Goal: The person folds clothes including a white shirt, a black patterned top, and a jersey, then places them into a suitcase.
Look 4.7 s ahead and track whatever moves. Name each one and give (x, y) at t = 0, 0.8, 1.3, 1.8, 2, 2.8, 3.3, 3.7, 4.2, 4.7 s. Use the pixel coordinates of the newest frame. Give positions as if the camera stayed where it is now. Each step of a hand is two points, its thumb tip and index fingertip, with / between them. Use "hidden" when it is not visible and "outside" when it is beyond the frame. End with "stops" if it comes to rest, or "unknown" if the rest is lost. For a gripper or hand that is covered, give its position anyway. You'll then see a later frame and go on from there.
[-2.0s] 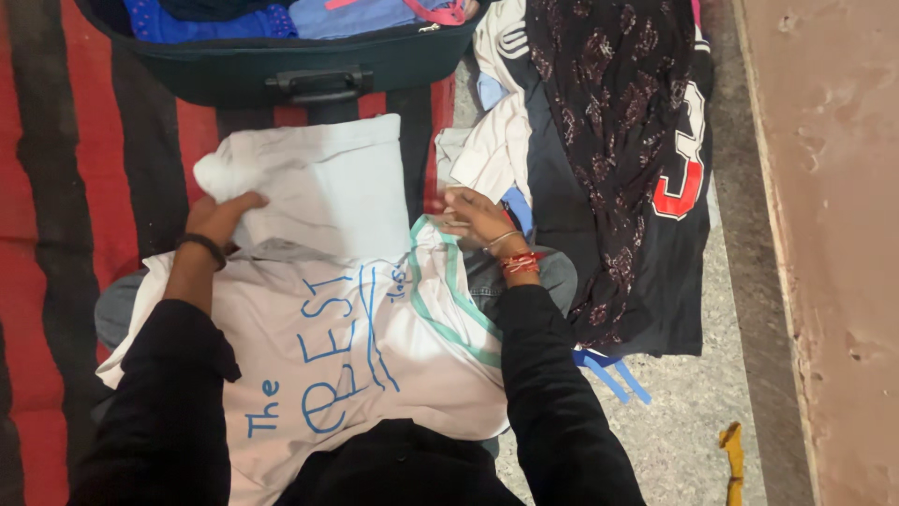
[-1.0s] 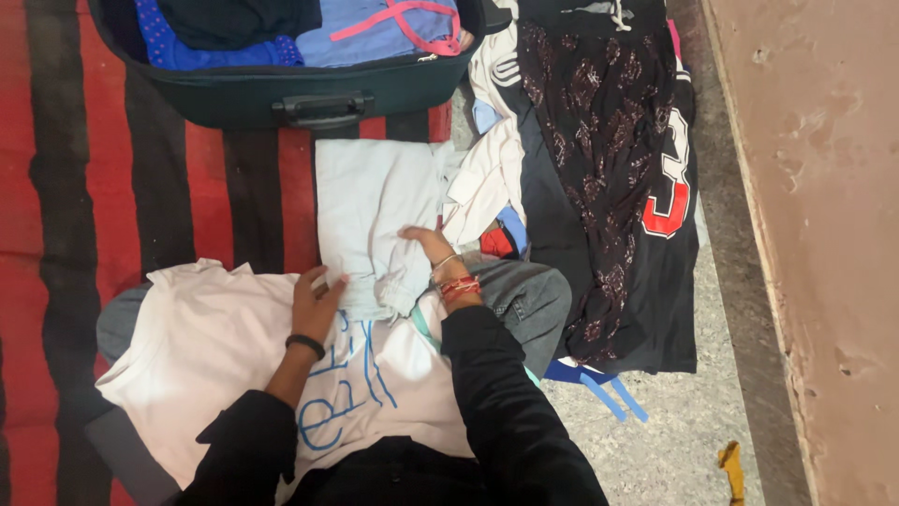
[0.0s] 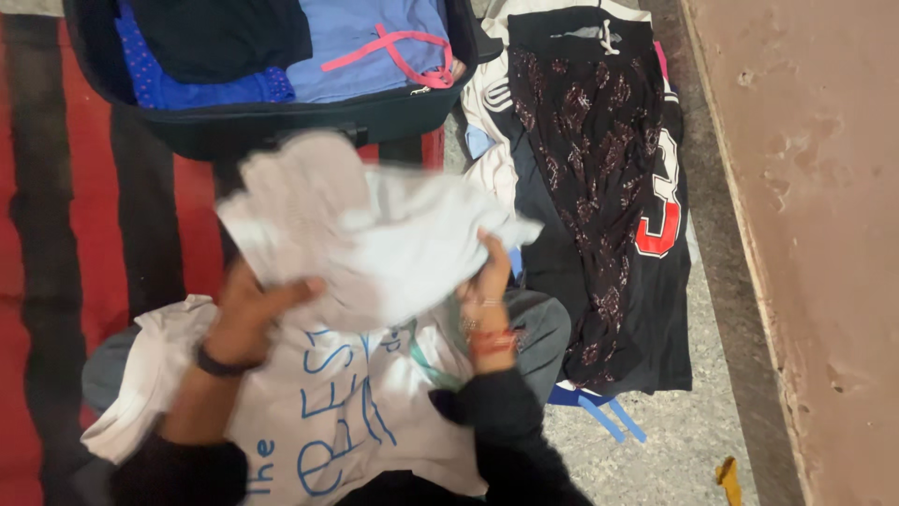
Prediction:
folded pale grey-white shorts: (372, 239) (334, 17) (309, 12) stops
black patterned drawstring garment: (590, 176) (590, 176) (590, 176) (590, 176) (592, 187) (441, 354) (407, 337) (421, 316) (409, 328) (411, 332)
left hand: (311, 289)/(309, 243) (289, 77)/(282, 28) (291, 104)/(294, 94) (428, 388)/(427, 362) (440, 417)/(442, 380) (330, 284)/(334, 271) (318, 294)/(270, 277) (323, 298)/(308, 295) (289, 295)/(270, 288) (376, 304)/(370, 287)
right hand: (479, 230)/(470, 212) (396, 62)/(379, 26) (440, 65)/(432, 41) (552, 225)/(552, 207) (552, 217)/(560, 205) (440, 303)/(433, 287) (399, 267)/(420, 218) (454, 203)/(473, 195) (404, 262)/(403, 241) (396, 243)/(396, 239)

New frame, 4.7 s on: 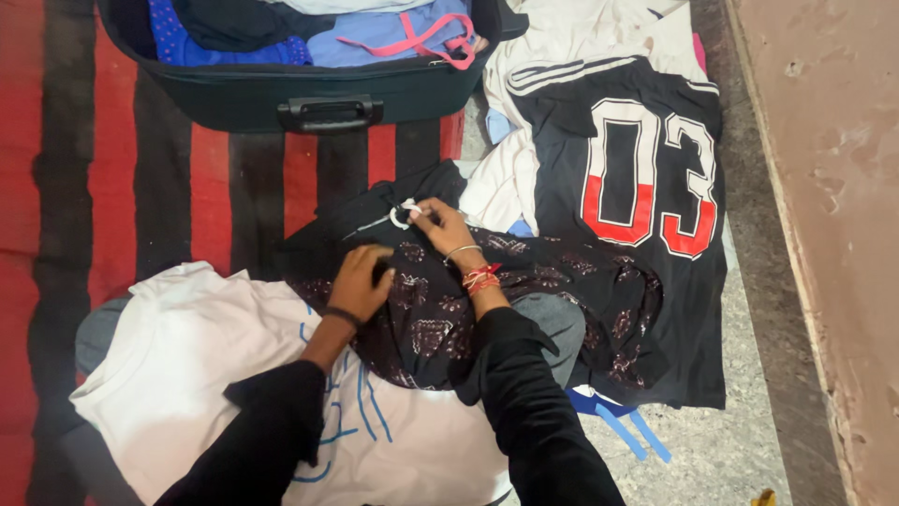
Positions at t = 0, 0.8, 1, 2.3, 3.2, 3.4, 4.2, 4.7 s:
left hand: (389, 270)/(385, 253) (392, 235)/(392, 229) (406, 242)/(401, 240) (377, 224)/(392, 227) (383, 229)/(396, 219) (393, 230)/(400, 218) (400, 236)/(399, 225) (404, 240)/(405, 233)
right hand: (414, 215)/(415, 212) (420, 202)/(417, 204) (402, 226)/(400, 212) (408, 240)/(399, 228) (428, 213)/(427, 201) (434, 199)/(431, 185) (410, 235)/(406, 221) (411, 234)/(408, 222)

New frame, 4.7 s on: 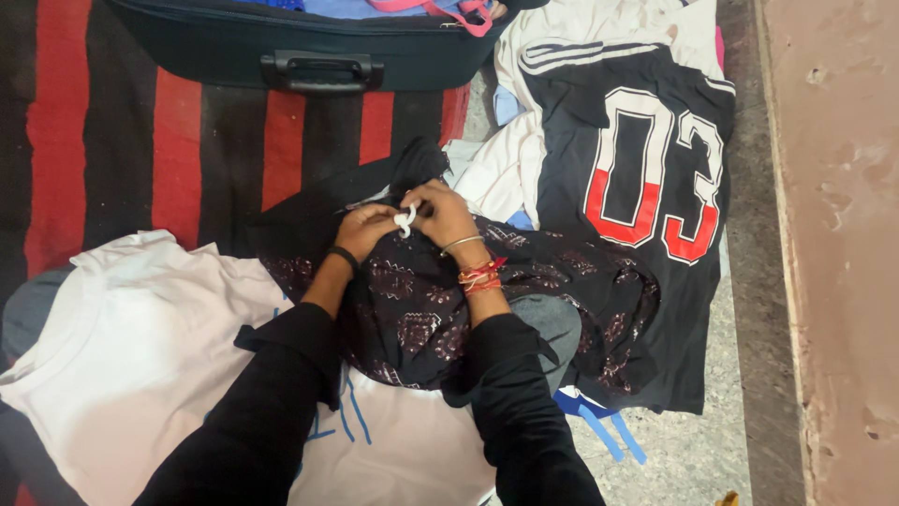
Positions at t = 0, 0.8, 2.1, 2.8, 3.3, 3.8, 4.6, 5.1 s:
left hand: (397, 221)/(399, 213) (348, 193)/(353, 194) (298, 137)/(327, 134) (283, 148)/(305, 156) (311, 185)/(318, 171) (359, 203)/(372, 203) (391, 220)/(373, 212) (384, 215)/(376, 205)
right hand: (408, 216)/(406, 204) (441, 173)/(438, 160) (398, 224)/(404, 211) (406, 212)/(402, 179) (396, 223)/(406, 224) (381, 227)/(377, 214) (392, 208)/(388, 203) (398, 207)/(389, 207)

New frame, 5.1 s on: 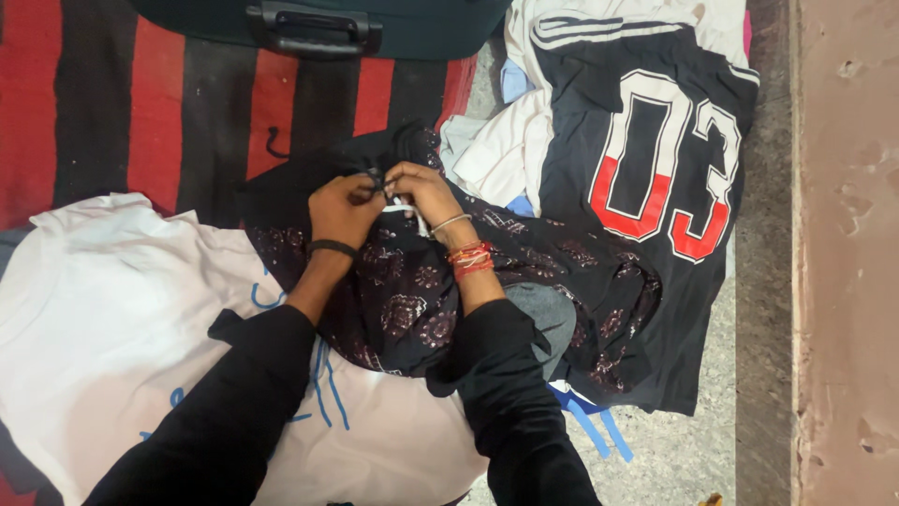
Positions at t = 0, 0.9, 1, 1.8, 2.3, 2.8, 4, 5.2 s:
left hand: (380, 193)/(372, 182) (388, 197)/(384, 189) (380, 199)/(379, 194) (383, 207)/(377, 194) (390, 217)/(385, 203) (371, 199)/(376, 198) (379, 217)/(383, 210) (375, 211)/(370, 205)
right hand: (395, 186)/(387, 185) (393, 180)/(397, 202) (387, 190)/(393, 209) (393, 189)/(391, 207) (391, 198)/(392, 197) (401, 180)/(396, 184) (446, 162)/(440, 172) (379, 211)/(371, 195)

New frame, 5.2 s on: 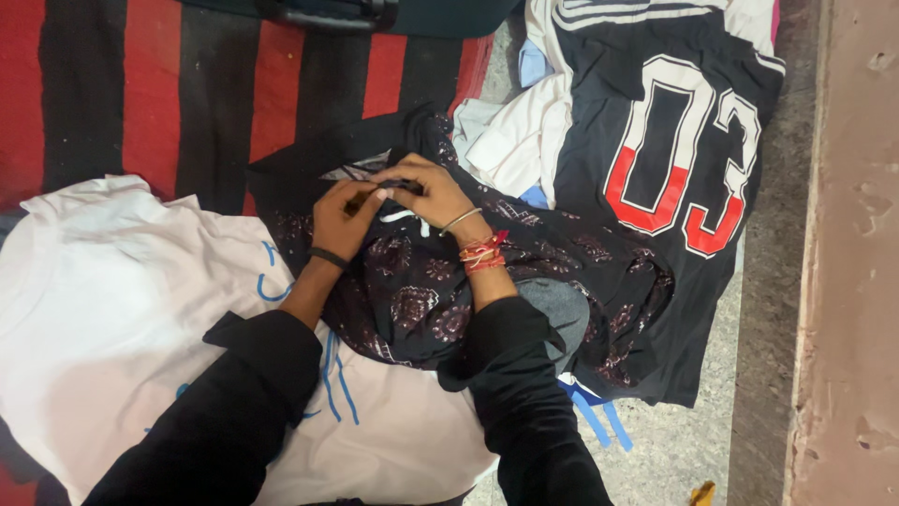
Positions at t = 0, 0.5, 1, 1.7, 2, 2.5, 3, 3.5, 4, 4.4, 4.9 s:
black patterned drawstring garment: (419, 278) (418, 278) (416, 278) (417, 278) (412, 275) (413, 263) (404, 258) stops
left hand: (380, 194)/(376, 187) (370, 182)/(361, 191) (333, 163)/(326, 176) (364, 206)/(358, 173) (370, 225)/(366, 205) (340, 202)/(328, 177) (303, 170)/(278, 164) (354, 190)/(356, 159) (349, 186)/(341, 184) (345, 188)/(362, 178) (373, 205)/(359, 176)
right hand: (386, 195)/(378, 177) (390, 191)/(392, 171) (443, 133)/(440, 128) (436, 169)/(400, 147) (412, 203)/(404, 191) (410, 177)/(409, 158) (410, 146)/(429, 134) (400, 177)/(407, 167) (400, 173)/(412, 174) (387, 169)/(374, 166) (384, 166)/(373, 156)

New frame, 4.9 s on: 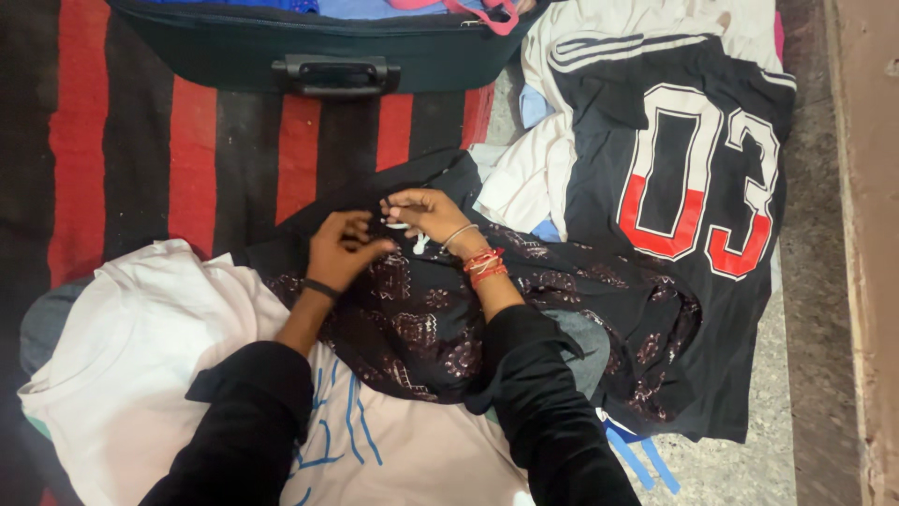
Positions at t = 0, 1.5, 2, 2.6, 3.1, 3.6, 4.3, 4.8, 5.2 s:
left hand: (387, 247)/(373, 222) (375, 221)/(369, 214) (380, 220)/(377, 205) (380, 222)/(377, 215) (378, 224)/(370, 216) (383, 223)/(375, 217) (369, 216)/(361, 211) stops
right hand: (394, 211)/(385, 203) (394, 206)/(388, 197) (390, 218)/(380, 208) (391, 205)/(390, 204) (385, 219)/(378, 209) (394, 221)/(392, 215) (385, 233)/(391, 206) (385, 225)/(380, 214) (386, 236)/(382, 223)

